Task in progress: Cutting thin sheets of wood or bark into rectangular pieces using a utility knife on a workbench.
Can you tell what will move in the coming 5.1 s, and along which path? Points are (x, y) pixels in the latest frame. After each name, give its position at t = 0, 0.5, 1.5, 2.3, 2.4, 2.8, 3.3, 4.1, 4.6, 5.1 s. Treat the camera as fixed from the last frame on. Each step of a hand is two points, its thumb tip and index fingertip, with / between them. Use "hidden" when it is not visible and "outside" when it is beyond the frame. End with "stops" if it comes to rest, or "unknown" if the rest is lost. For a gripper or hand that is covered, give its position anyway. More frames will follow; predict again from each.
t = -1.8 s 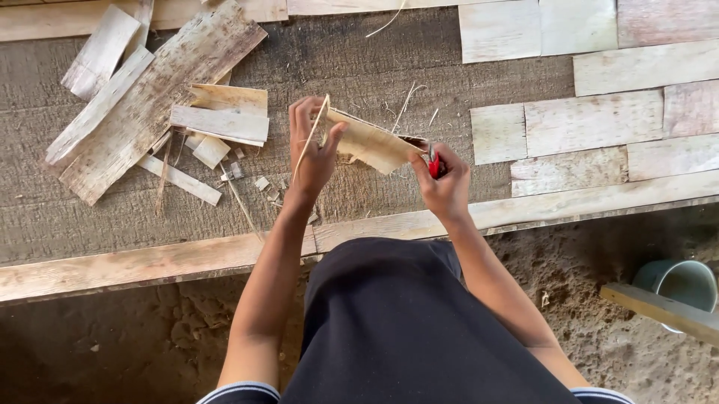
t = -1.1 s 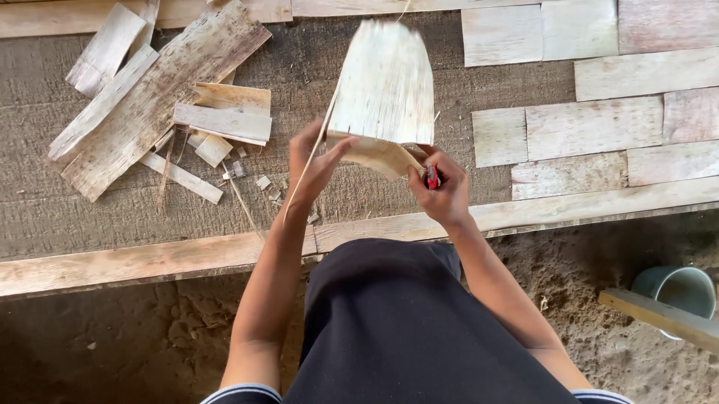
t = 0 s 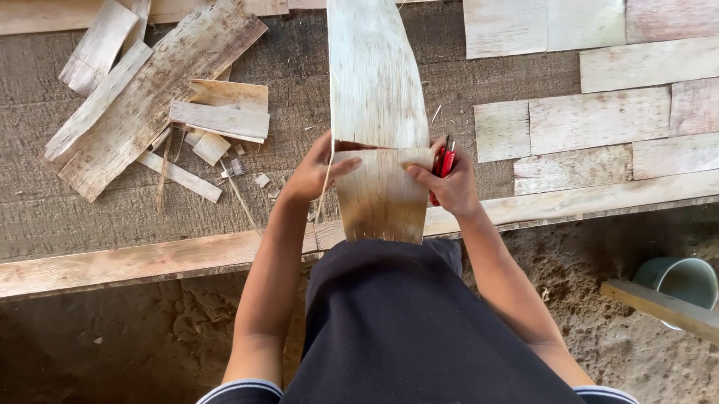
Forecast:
red utility knife: (445, 164) (452, 159) (451, 161) (413, 154) (409, 153) (413, 178) (450, 172) (467, 158) (465, 165) (472, 162)
long pale wood veneer sheet: (376, 70) (376, 67) (274, 37) (320, 67) (332, 67) (285, 53) (208, 56) (240, 54) (216, 49) (243, 55)
short rectangular wood veneer piece: (382, 195) (396, 202) (345, 122) (378, 115) (383, 120) (374, 122) (395, 101) (395, 113) (397, 125) (394, 105)
left hand: (350, 166)/(357, 136) (348, 147)/(340, 105) (321, 106)/(293, 85) (333, 126)/(322, 94) (337, 130)/(333, 96) (301, 126)/(288, 104) (287, 130)/(262, 109) (294, 137)/(279, 112) (292, 136)/(283, 108) (291, 136)/(288, 105)
right hand: (408, 171)/(429, 162) (417, 168)/(428, 161) (432, 151)/(446, 137) (380, 152)/(415, 125) (381, 150)/(409, 125) (399, 167)/(403, 147) (450, 144)/(435, 157) (453, 134)/(451, 129) (448, 145)/(441, 138) (457, 158)/(455, 129)

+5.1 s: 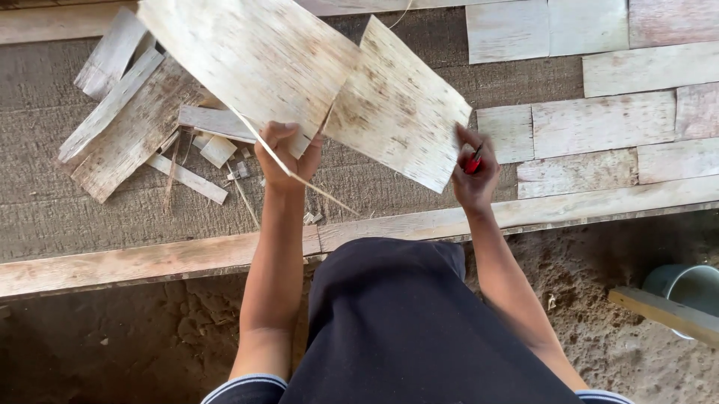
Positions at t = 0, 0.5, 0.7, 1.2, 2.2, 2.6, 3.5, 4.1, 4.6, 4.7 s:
red utility knife: (473, 162) (470, 169) (469, 172) (456, 180) (458, 173) (469, 170) (459, 182) (465, 183) (449, 153) (433, 145)
long pale wood veneer sheet: (249, 58) (219, 56) (230, 56) (204, 59) (182, 56) (198, 60) (203, 56) (206, 62) (308, 66) (326, 64)
short rectangular wood veneer piece: (395, 105) (405, 133) (409, 127) (391, 120) (389, 125) (390, 117) (409, 107) (396, 116) (349, 146) (360, 167)
left hand: (295, 136)/(292, 107) (291, 136)/(283, 111) (294, 137)/(286, 110) (296, 132)/(295, 110) (294, 136)/(283, 116) (287, 126)/(284, 106) (302, 138)/(288, 116) (291, 130)/(278, 110) (303, 124)/(306, 109) (319, 133)/(316, 123)
right hand: (458, 158)/(455, 129) (450, 158)/(442, 151) (461, 153)/(446, 174) (447, 149)/(448, 148) (450, 157)/(448, 136) (448, 164)/(459, 130) (453, 142)/(456, 152) (442, 183)/(447, 176) (415, 147)/(437, 97) (396, 157)/(419, 96)

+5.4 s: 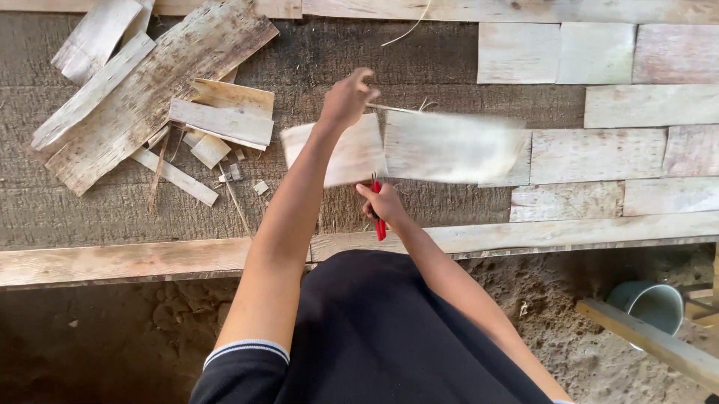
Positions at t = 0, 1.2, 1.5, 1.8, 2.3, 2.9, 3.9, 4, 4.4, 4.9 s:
red utility knife: (377, 206) (446, 180) (420, 168) (384, 151) (381, 154) (380, 153) (401, 193) (419, 195) (441, 164) (405, 138)
long pale wood veneer sheet: (452, 148) (471, 122) (439, 115) (439, 115) (439, 115) (439, 115) (439, 115) (439, 115) (436, 116) (397, 73)
short rectangular wood veneer piece: (335, 151) (341, 142) (333, 149) (332, 152) (330, 153) (329, 153) (329, 153) (330, 155) (329, 169) (331, 191)
left hand: (381, 92)/(375, 73) (356, 182)/(355, 116) (352, 178)/(347, 126) (358, 180)/(360, 137) (353, 180)/(364, 141) (361, 178)/(369, 132) (364, 179)/(362, 120) (364, 183)/(362, 123) (359, 206)/(367, 149) (349, 230)/(368, 181)
right hand: (356, 186)/(364, 193) (438, 163)/(437, 169) (408, 171)/(413, 171) (381, 163)/(385, 168) (378, 168)/(383, 169) (377, 168)/(383, 165) (391, 199)/(392, 203) (406, 196)/(402, 200) (427, 153)/(429, 157) (393, 123)/(397, 125)

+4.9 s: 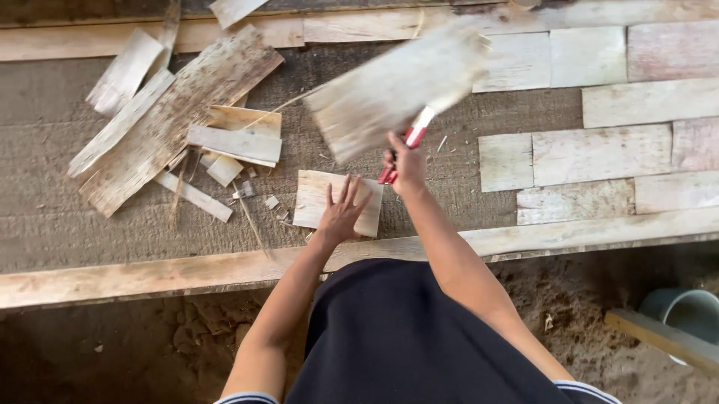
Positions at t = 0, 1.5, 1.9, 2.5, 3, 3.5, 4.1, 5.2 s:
red utility knife: (404, 148) (408, 215) (416, 210) (447, 209) (482, 208) (524, 195) (571, 205) (607, 113)
long pale wood veneer sheet: (393, 90) (277, 84) stops
short rectangular wood veneer piece: (338, 203) (353, 201) (358, 193) (389, 204) (420, 209) (461, 210) (509, 187) (545, 120)
left hand: (357, 240)/(373, 192) (318, 211)/(310, 204) (321, 203)/(316, 198) (350, 200)/(346, 190) (383, 182)/(381, 195) (435, 176)/(432, 181) (467, 194)/(474, 192) (505, 130)/(498, 112)
right hand: (392, 135)/(397, 137) (389, 213)/(396, 208) (395, 206)/(402, 201) (429, 195)/(437, 207) (457, 203)/(467, 200) (503, 197)/(507, 196) (573, 169)/(540, 196) (587, 122)/(588, 118)

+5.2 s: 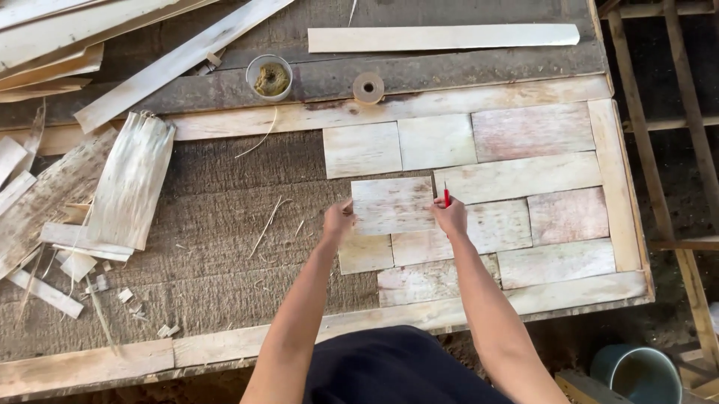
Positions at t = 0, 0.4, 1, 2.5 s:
red utility knife: (447, 199) (449, 190) (450, 194) (357, 306)
short rectangular wood veneer piece: (393, 205) (396, 197) (398, 198) (266, 366)
left hand: (356, 216)/(351, 198) (359, 209)/(357, 195) (364, 213)/(360, 196) (241, 353)/(233, 348)
right hand: (430, 207)/(434, 203) (436, 199)/(436, 195) (435, 199)/(437, 195) (336, 327)/(341, 317)

